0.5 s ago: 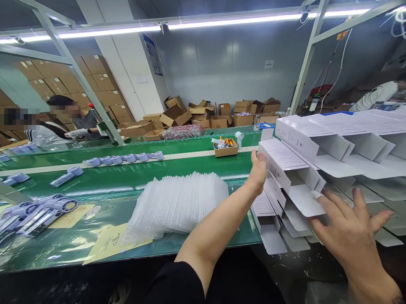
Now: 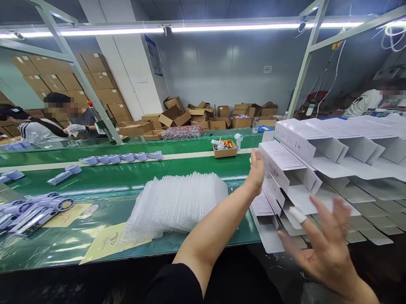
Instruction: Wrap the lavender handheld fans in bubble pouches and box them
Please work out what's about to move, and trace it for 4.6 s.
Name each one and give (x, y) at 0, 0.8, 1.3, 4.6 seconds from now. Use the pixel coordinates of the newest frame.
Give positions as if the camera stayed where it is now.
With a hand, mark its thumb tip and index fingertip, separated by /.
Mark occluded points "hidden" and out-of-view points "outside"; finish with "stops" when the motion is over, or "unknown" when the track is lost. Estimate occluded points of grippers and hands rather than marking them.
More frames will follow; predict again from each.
right hand: (283, 229)/(292, 216) (222, 220)/(227, 201) (210, 220)/(216, 193) (207, 190)/(208, 192)

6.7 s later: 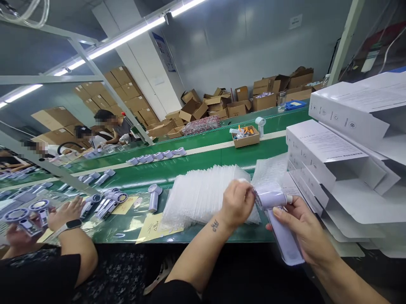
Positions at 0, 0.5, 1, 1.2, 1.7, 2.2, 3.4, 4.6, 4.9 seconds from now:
lavender handheld fan: (280, 224) (312, 273) (321, 302) (247, 237) (202, 187) (231, 163) (277, 173) hidden hidden
lavender handheld fan: (154, 196) (154, 196) (154, 196) (154, 196) (154, 196) (154, 196) (154, 196) (152, 197) (175, 171)
bubble pouch: (270, 177) (259, 210) (313, 292) (246, 235) (198, 184) (228, 160) (285, 161) (230, 144) hidden
white fan box: (292, 187) (292, 187) (292, 187) (292, 187) (276, 189) (261, 192) (264, 192) (239, 148) (240, 145)
left hand: (249, 196)/(252, 194) (279, 232)/(287, 229) outside/(284, 223) (239, 218)/(235, 206) (180, 174)/(182, 174) (219, 154)/(219, 153) (285, 164)/(278, 158) (155, 205)/(151, 210) (170, 183)/(174, 187)
right hand: (276, 207)/(277, 198) (291, 227)/(288, 234) (328, 261)/(339, 297) (277, 243)/(273, 240) (269, 188)/(266, 189) (264, 175)/(256, 166) (260, 189)/(273, 169) (229, 150)/(232, 134) (222, 156)/(224, 155)

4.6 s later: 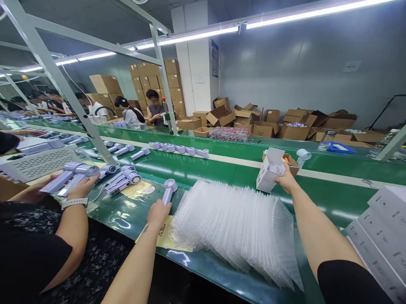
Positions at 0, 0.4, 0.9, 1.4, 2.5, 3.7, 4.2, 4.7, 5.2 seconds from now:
lavender handheld fan: (169, 191) (213, 179) outside outside outside outside (395, 283) (348, 265) (297, 230)
bubble pouch: hidden hidden (290, 236) (322, 250) (318, 223) (332, 238) (379, 269) (333, 250) (287, 219)
white fan box: (270, 173) (326, 181) stops
white fan box: (388, 215) (388, 215) (388, 215) (388, 215) (388, 215) (388, 215) (388, 215) (388, 215) (405, 206)
left hand: (171, 203)/(165, 206) (210, 193)/(209, 197) (290, 267)/(288, 266) (322, 264)/(321, 263) (326, 251)/(326, 255) (345, 300)/(347, 300) (349, 211)/(342, 204) (326, 216)/(306, 208) (282, 196)/(270, 192)
right hand: (274, 176)/(281, 159) (278, 185)/(275, 183) outside/(367, 303) outside/(342, 281) outside/(356, 275) (375, 289)/(368, 286) outside outside outside

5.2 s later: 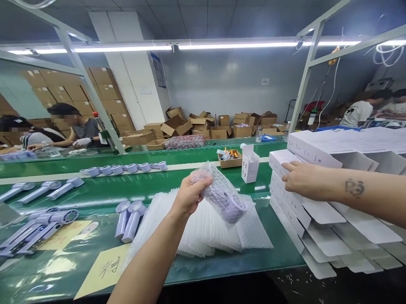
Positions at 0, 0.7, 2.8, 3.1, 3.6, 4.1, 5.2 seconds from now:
lavender handheld fan: (222, 198) (198, 152) hidden hidden hidden hidden hidden
lavender handheld fan: (134, 220) (134, 220) (158, 197) (271, 239) outside (293, 275) (293, 222)
bubble pouch: (220, 194) (196, 150) hidden hidden hidden hidden hidden
bubble pouch: (255, 228) (255, 228) (255, 228) (255, 228) (260, 222) (269, 219) (262, 220)
white fan box: (287, 165) (212, 172) (235, 167) stops
left hand: (213, 179)/(208, 180) (188, 147)/(186, 149) (163, 206)/(161, 216) (256, 245)/(254, 250) (268, 256)/(261, 250) (264, 235)/(267, 238) (263, 201)/(261, 204)
right hand: (288, 182)/(295, 188) (218, 161)/(217, 151) (226, 258)/(220, 254) (274, 242)/(260, 234) (308, 300)/(292, 271) (289, 259)/(282, 247) (284, 218)/(284, 220)

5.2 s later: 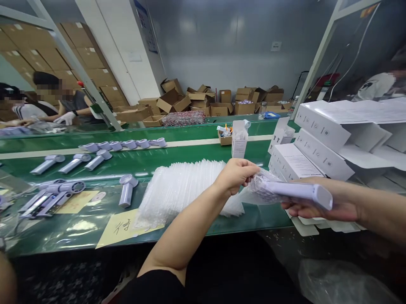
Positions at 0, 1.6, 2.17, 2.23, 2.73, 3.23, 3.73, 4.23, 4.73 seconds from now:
lavender handheld fan: (289, 191) (195, 120) (211, 131) (213, 133) hidden hidden hidden hidden hidden
lavender handheld fan: (127, 189) (127, 189) (127, 189) (127, 189) (127, 189) (124, 190) (259, 184) (291, 253) (278, 233)
bubble pouch: (259, 189) (189, 118) (212, 121) (214, 123) hidden hidden hidden hidden hidden
bubble pouch: hidden (244, 187) (244, 187) (244, 187) (244, 187) (244, 187) (244, 187) (253, 193) (256, 190)
white fan box: (293, 163) (214, 145) (211, 153) (212, 153) (215, 145) (224, 142) stops
left hand: (261, 172)/(259, 175) (177, 114)/(178, 116) (211, 121)/(208, 119) (215, 123)/(211, 120) (220, 141)/(216, 138) (131, 190)/(123, 196) (249, 196)/(254, 204) (254, 218)/(253, 218) (258, 199)/(258, 202)
right hand: (280, 187)/(281, 189) (219, 134)/(215, 131) (213, 145)/(215, 135) (213, 146)/(216, 135) (214, 146)/(216, 135) (205, 143)/(206, 140) (260, 176)/(258, 169) (294, 240)/(282, 229) (277, 217)/(272, 212)

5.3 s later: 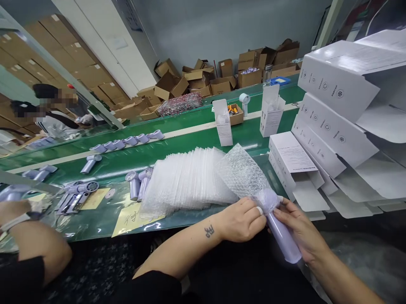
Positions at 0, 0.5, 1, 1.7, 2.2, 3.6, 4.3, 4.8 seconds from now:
lavender handheld fan: (279, 225) (280, 227) (276, 218) (242, 171) (211, 151) (243, 156) hidden hidden
bubble pouch: (244, 173) (257, 175) (251, 185) (248, 165) (210, 147) (242, 140) (218, 111) hidden
white fan box: (291, 159) (291, 159) (291, 159) (291, 159) (289, 157) (235, 174) (210, 118) (199, 130)
left hand: (261, 223)/(262, 223) (259, 204)/(255, 201) (258, 202)/(262, 202) (222, 150)/(220, 151) (185, 138)/(188, 138) (243, 150)/(239, 149) (120, 178)/(123, 184) (123, 184)/(124, 193)
right hand: (273, 210)/(273, 199) (273, 209)/(270, 201) (266, 201)/(269, 201) (263, 155)/(263, 162) (285, 182)/(270, 175) (232, 172)/(240, 151) (208, 123)/(212, 102) unknown

